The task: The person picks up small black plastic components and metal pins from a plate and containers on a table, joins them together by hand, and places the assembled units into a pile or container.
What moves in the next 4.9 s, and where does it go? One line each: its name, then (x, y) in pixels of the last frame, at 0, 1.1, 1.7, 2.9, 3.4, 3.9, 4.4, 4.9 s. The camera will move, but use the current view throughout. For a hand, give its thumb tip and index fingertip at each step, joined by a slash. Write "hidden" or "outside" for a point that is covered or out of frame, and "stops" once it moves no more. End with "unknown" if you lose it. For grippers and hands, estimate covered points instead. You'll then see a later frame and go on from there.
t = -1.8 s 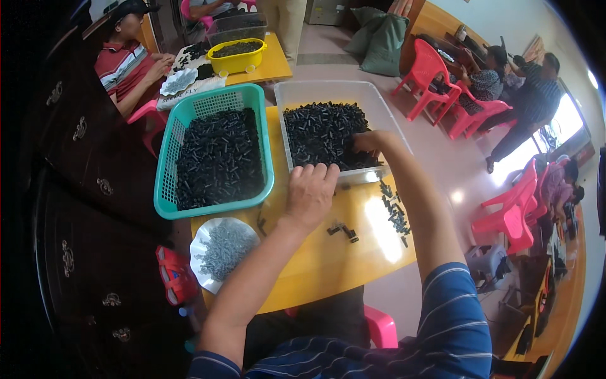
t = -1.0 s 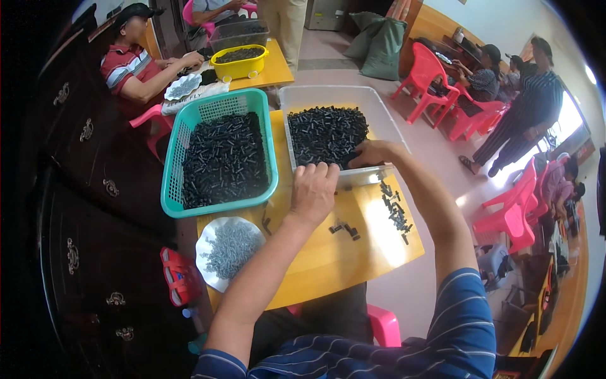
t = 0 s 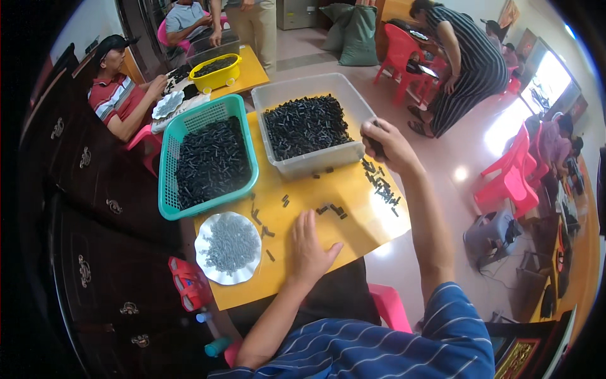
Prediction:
handful of small black plastic parts: (373, 143) (348, 214) (341, 217) stops
left hand: (339, 242)/(314, 209) (344, 230)/(319, 196) (349, 227)/(321, 196) unknown
right hand: (364, 122)/(366, 133) (347, 198)/(350, 196) (348, 203)/(348, 197) (334, 173)/(332, 165) (370, 181)/(359, 177) (352, 201)/(357, 188) (349, 200)/(356, 186) (365, 191)/(364, 183)

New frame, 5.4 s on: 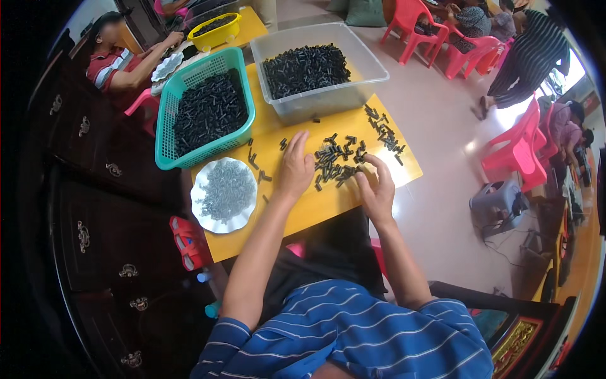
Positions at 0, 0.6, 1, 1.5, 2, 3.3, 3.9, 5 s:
small black plastic sleeve: hidden hidden hidden (318, 187) (316, 188) (319, 196) (320, 200) (325, 199)
left hand: (305, 152)/(305, 131) (306, 146)/(305, 137) (290, 130)/(288, 126) (287, 148)/(285, 148) (287, 187)/(288, 184) (309, 190)/(308, 187) (307, 191)/(307, 189) (307, 173)/(307, 165)
right hand: (362, 169)/(368, 155) (311, 253)/(308, 252) (311, 224)/(307, 227) (324, 197)/(324, 198) (316, 192)/(322, 185) (324, 192)/(323, 192) (323, 199)/(318, 196) (329, 193)/(326, 197)

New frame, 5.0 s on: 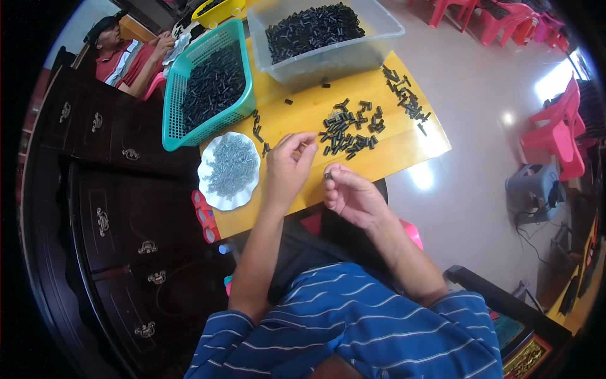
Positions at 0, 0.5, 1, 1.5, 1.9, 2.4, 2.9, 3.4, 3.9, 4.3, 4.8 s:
thin black plastic insert: hidden (321, 138) (310, 160) (312, 175) (310, 176) (314, 174) (319, 172) (318, 172) (322, 174) (323, 176) hidden
left hand: (311, 144)/(312, 135) (316, 132)/(316, 126) (303, 161)/(305, 154) (306, 175)/(307, 155) (306, 177)/(307, 160) (312, 176)/(314, 157) (315, 186)/(318, 156) (321, 182)/(319, 164) (325, 186)/(323, 167) stops
right hand: (335, 168)/(332, 172) (335, 166)/(329, 171) (334, 165)/(330, 167) (328, 171)/(325, 171) (323, 178)/(321, 173) (319, 180)/(316, 175) (324, 177)/(319, 176) (332, 168)/(321, 172) (333, 171)/(319, 176) (332, 173)/(317, 175) (333, 172)/(322, 173)

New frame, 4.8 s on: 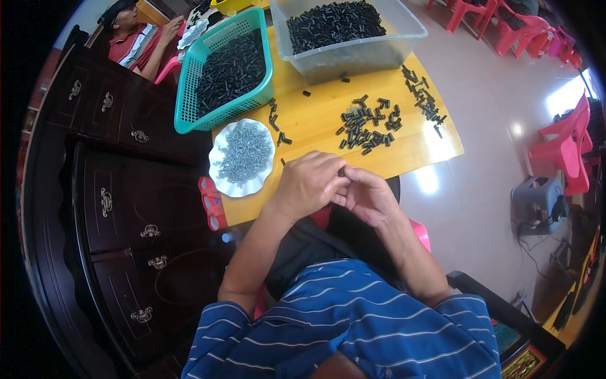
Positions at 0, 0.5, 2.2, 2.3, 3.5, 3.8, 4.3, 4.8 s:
small black plastic sleeve: hidden hidden hidden hidden (365, 151) (365, 151) (366, 151) (347, 167)
left hand: (341, 176)/(342, 162) (340, 177)/(342, 163) (278, 122)/(274, 122) (278, 121)/(275, 122) (322, 176)/(322, 175) (323, 176)/(323, 174) (323, 176)/(324, 173) (335, 163)/(334, 153)

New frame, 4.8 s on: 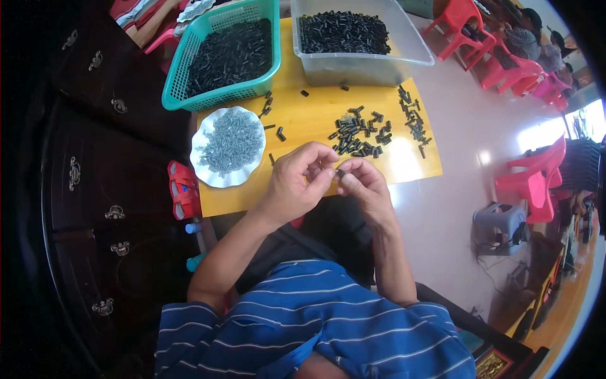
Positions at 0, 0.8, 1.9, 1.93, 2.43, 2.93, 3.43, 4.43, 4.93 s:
small black plastic sleeve: (341, 173) (347, 170) (366, 161) (366, 160) (361, 162) (346, 167) stops
thin black plastic insert: hidden hidden (336, 147) (335, 147) (334, 146) (328, 155) (336, 166) stops
left hand: (330, 167)/(331, 158) (328, 176)/(330, 163) (335, 148)/(337, 138) (336, 148)/(338, 138) (329, 141)/(330, 138) (325, 156)/(327, 148) (331, 162)/(333, 158) (337, 172)/(340, 167) (332, 162)/(340, 154)
right hand: (346, 173)/(341, 166) (350, 165)/(345, 165) (373, 160)/(365, 154) (373, 160)/(365, 154) (367, 160)/(361, 156) (351, 164)/(347, 162) (345, 168)/(341, 165) (344, 176)/(339, 176) (349, 172)/(344, 168)

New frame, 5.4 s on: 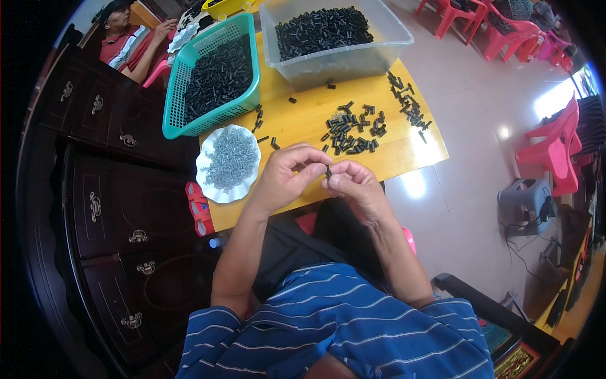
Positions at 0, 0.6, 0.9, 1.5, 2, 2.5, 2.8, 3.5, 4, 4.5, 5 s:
left hand: (321, 168)/(326, 162) (331, 183)/(336, 151) (327, 177)/(331, 157) (333, 182)/(336, 160) (332, 182)/(336, 164) (332, 188)/(334, 166) (288, 157)/(291, 150) (341, 133)/(348, 127) (340, 133)/(340, 131) (340, 134)/(340, 132) (339, 129)/(339, 126)
right hand: (333, 176)/(330, 169) (336, 169)/(327, 172) (345, 161)/(328, 166) (337, 169)/(327, 174) (334, 172)/(326, 177) (333, 171)/(327, 177) (327, 177)/(320, 180) (321, 180)/(314, 176) stops

